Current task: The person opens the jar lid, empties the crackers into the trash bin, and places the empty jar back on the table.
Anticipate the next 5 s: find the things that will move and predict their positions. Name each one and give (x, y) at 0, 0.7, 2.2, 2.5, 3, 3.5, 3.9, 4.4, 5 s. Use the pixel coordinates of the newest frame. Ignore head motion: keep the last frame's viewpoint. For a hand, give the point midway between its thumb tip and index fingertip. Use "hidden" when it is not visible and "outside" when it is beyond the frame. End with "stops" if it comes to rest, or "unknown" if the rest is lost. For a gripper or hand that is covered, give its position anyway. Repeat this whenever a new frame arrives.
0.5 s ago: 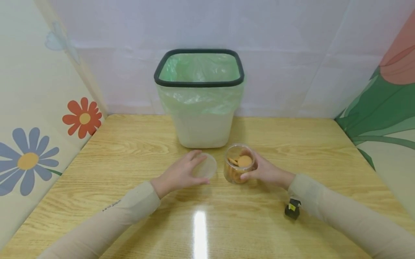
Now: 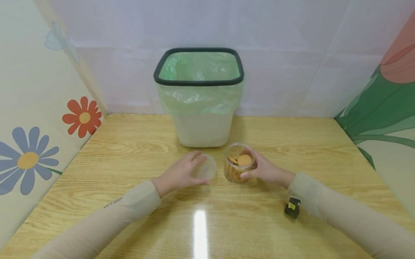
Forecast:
clear jar of crackers: (239, 163) (239, 163) (239, 163) (238, 163) (238, 163) (243, 162) (247, 160) (252, 154) (257, 149)
left hand: (200, 169) (200, 171) (202, 177) (200, 176) (199, 176) (191, 168) (181, 163) (171, 157) (163, 150)
right hand: (233, 162) (233, 162) (233, 162) (234, 162) (233, 159) (237, 158) (242, 155) (246, 150) (251, 146)

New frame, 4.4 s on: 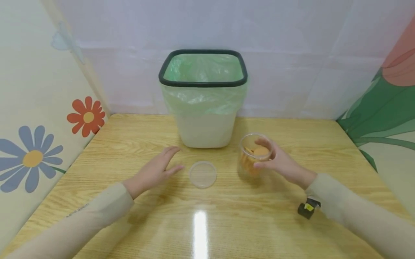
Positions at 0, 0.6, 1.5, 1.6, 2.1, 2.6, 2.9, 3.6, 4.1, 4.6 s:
clear jar of crackers: (254, 155) (260, 150) (266, 145) (266, 145) (267, 144) (269, 141) (270, 139) (273, 136) stops
left hand: (174, 157) (166, 150) (160, 139) (160, 137) (156, 128) (154, 117) (150, 109) (146, 102) (144, 95) (145, 86)
right hand: (248, 151) (254, 147) (261, 142) (261, 142) (261, 141) (264, 138) (265, 136) (268, 132) (271, 130) (270, 129)

